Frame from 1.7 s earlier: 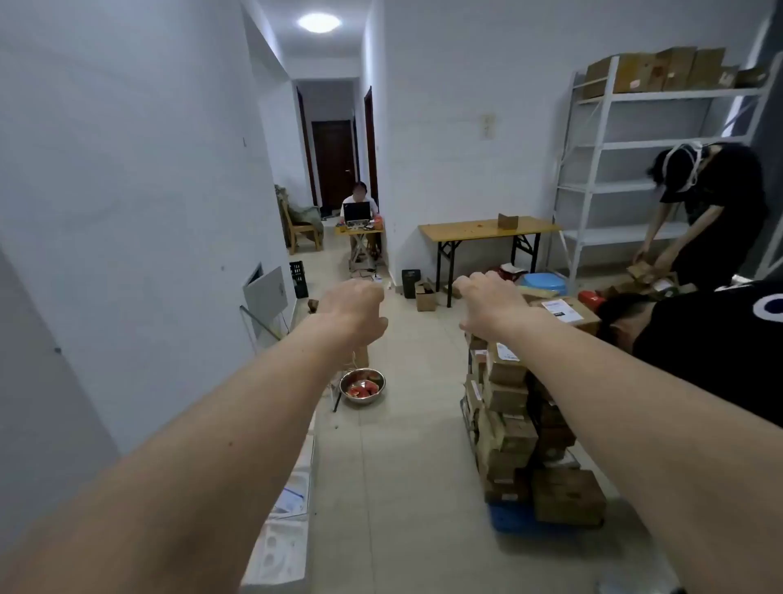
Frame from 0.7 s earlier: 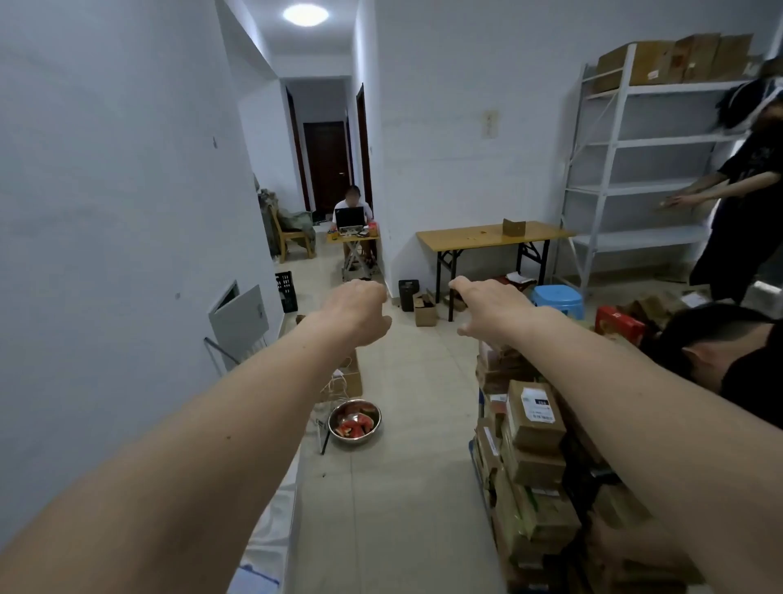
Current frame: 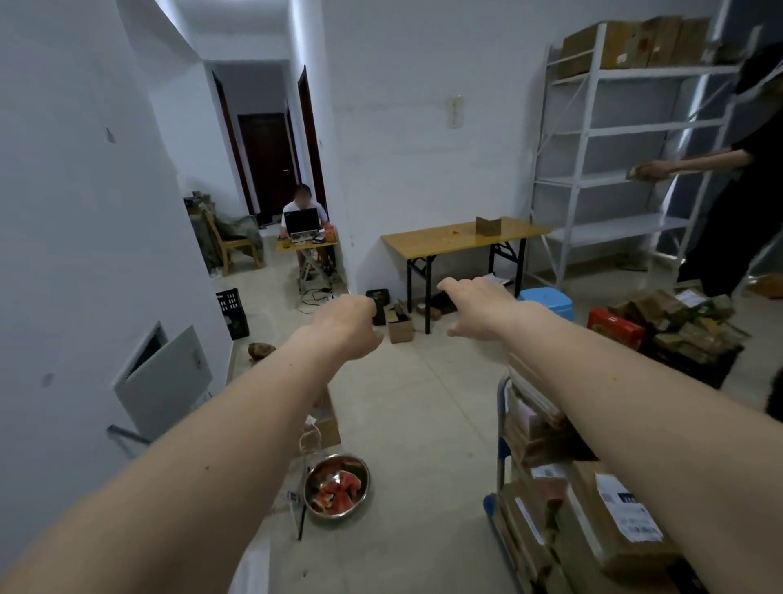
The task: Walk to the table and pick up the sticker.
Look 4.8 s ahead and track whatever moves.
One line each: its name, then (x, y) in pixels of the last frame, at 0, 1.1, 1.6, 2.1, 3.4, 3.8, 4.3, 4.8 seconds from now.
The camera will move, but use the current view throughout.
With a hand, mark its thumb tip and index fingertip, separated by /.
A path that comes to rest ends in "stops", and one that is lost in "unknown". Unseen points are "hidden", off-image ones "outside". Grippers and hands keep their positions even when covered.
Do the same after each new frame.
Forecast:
left hand: (375, 325)/(365, 319) (416, 230)/(413, 226) (416, 213)/(416, 209) (429, 212)/(428, 208) (472, 196)/(471, 193) (476, 193)/(474, 192) (473, 195)/(472, 193) (473, 212)/(471, 211)
right hand: (451, 325)/(442, 287) (450, 239)/(451, 224) (442, 218)/(442, 207) (447, 212)/(449, 203) (481, 194)/(481, 187) (482, 192)/(481, 189) (478, 197)/(475, 195) (476, 207)/(473, 207)

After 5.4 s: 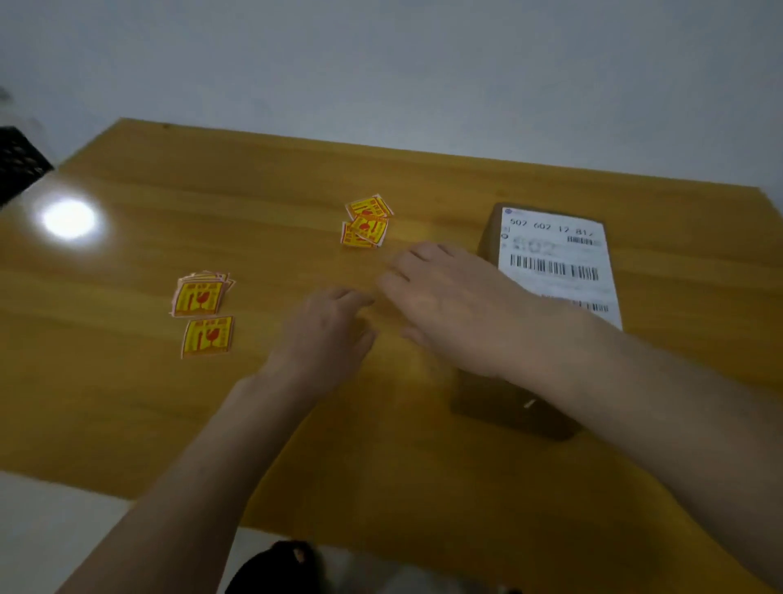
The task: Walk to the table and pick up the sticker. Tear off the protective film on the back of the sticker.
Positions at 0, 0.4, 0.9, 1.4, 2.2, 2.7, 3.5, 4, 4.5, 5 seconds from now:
yellow and red fragile sticker: (208, 336) (208, 336) (223, 380) (203, 405) (250, 518) (397, 554) (390, 577) (389, 576) (399, 546) (389, 547)
left hand: (375, 330)/(373, 303) (223, 447)/(225, 410) (140, 529)/(138, 482) (173, 581)/(160, 509) (225, 582)/(205, 495) outside outside outside outside outside
right hand: (394, 316)/(379, 281) (230, 414)/(228, 370) (208, 446)/(219, 382) (189, 482)/(207, 403) (245, 544)/(242, 585) (424, 570)/(420, 578) outside outside outside outside

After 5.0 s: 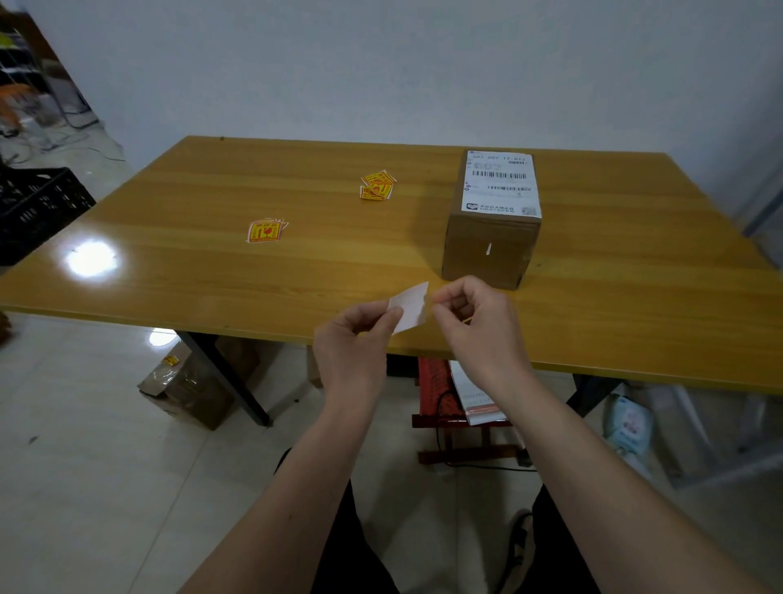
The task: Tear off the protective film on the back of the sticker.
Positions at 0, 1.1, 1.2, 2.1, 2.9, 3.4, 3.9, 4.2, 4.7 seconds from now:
left hand: (398, 307)/(396, 303) (407, 314)/(409, 309) (407, 313)/(407, 304) (406, 315)/(406, 306) (408, 318)/(409, 310) (412, 312)/(419, 319) (407, 311)/(418, 322) (404, 309)/(418, 319) (386, 303)/(399, 314)
right hand: (435, 304)/(429, 303) (410, 306)/(404, 315) (411, 306)/(404, 317) (413, 303)/(409, 320) (415, 310)/(412, 322) (415, 321)/(418, 329) (414, 322)/(419, 330) (420, 323)/(423, 330) (427, 318)/(428, 325)

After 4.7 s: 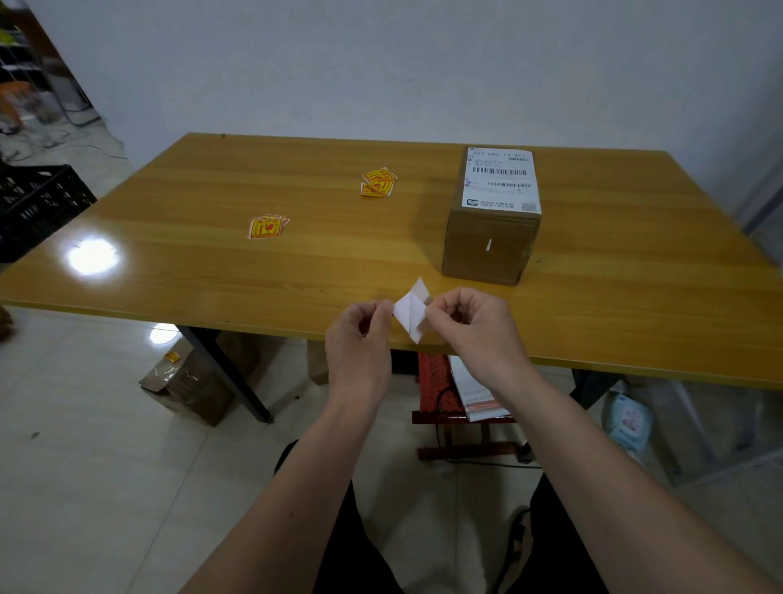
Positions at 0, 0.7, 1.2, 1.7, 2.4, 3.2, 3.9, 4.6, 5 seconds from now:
yellow and red fragile sticker: (406, 311) (394, 309) (386, 306) (367, 300) (388, 303) (417, 297) (393, 293) (407, 290) (421, 308)
white sticker backing film: (420, 311) (420, 309) (423, 304) (438, 292) (415, 267) (423, 275) stops
left hand: (386, 298)/(400, 308) (367, 297)/(378, 304) (355, 296)/(367, 302) (333, 292)/(343, 299) (354, 289)/(364, 296) (411, 301)/(422, 288) (383, 294)/(389, 288) (371, 301)/(362, 283) (410, 317)/(413, 305)
right hand: (427, 312)/(428, 320) (437, 310)/(437, 318) (445, 307)/(445, 315) (449, 288)/(445, 296) (401, 283)/(399, 282) (422, 292)/(425, 298) (418, 299)/(428, 301) (429, 294)/(428, 301) (447, 318)/(441, 312)

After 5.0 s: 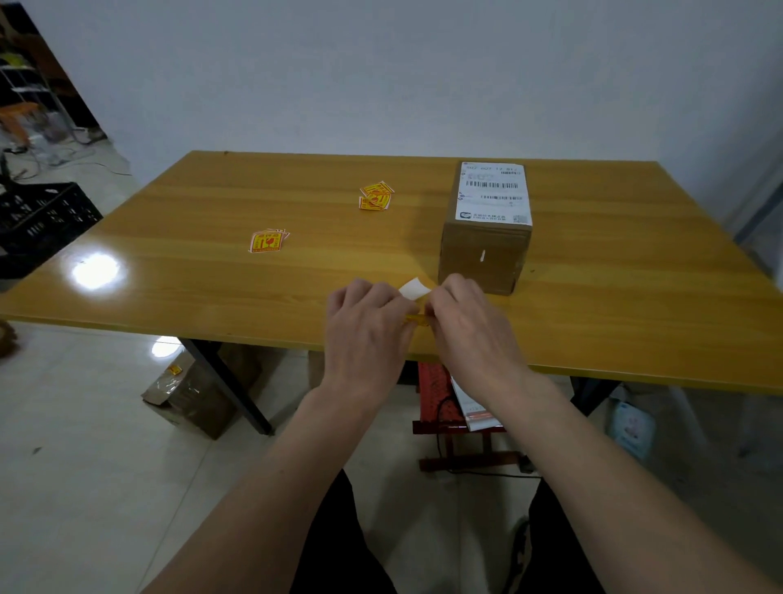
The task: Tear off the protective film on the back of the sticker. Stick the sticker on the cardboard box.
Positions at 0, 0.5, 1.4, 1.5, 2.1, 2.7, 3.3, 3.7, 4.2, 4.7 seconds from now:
yellow and red fragile sticker: (417, 317) (415, 311) (470, 289) (478, 277) (473, 251) stops
left hand: (407, 326)/(410, 314) (404, 311)/(404, 309) (425, 288)/(418, 269) (431, 271)/(424, 242) (458, 240)/(458, 206) (460, 237)/(458, 206) (460, 236)/(460, 208) (460, 236)/(460, 208) (459, 236)/(458, 206) (459, 253)/(459, 210)
right hand: (443, 327)/(437, 321) (444, 290)/(444, 265) (482, 283)/(483, 286) (491, 271)/(493, 273) (487, 247)/(485, 247) (489, 245)/(487, 246) (490, 243)/(487, 248) (501, 246)/(486, 251) (521, 241)/(517, 236) (477, 236)/(507, 207)

